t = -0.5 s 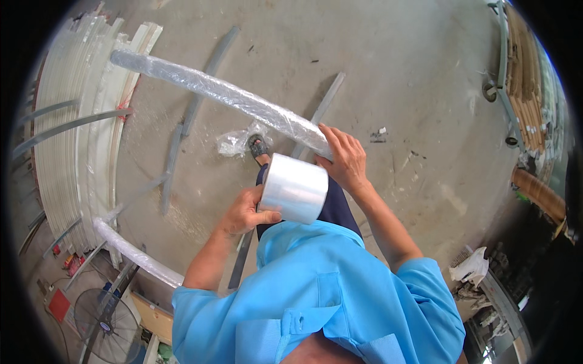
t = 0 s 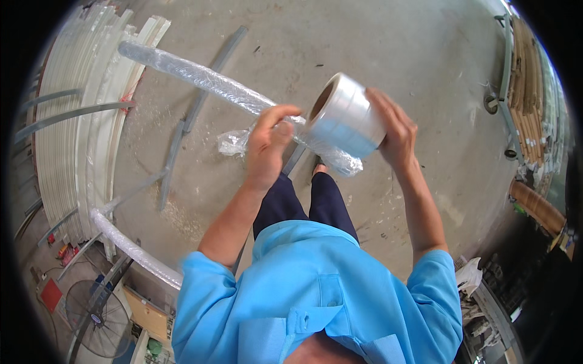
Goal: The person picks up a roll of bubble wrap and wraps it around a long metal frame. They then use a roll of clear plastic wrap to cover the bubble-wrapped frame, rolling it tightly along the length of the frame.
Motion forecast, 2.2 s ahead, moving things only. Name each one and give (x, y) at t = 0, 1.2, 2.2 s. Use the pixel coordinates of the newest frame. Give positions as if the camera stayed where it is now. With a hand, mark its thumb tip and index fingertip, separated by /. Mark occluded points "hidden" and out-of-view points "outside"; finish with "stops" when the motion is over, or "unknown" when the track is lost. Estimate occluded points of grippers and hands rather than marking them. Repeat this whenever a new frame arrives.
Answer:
roll of clear plastic wrap: (347, 116) (297, 196) (371, 112)
left hand: (289, 127)/(296, 122) (295, 226)/(288, 205) (342, 192)/(352, 170)
right hand: (370, 117)/(368, 95) (359, 178)/(344, 148) (380, 114)/(385, 89)

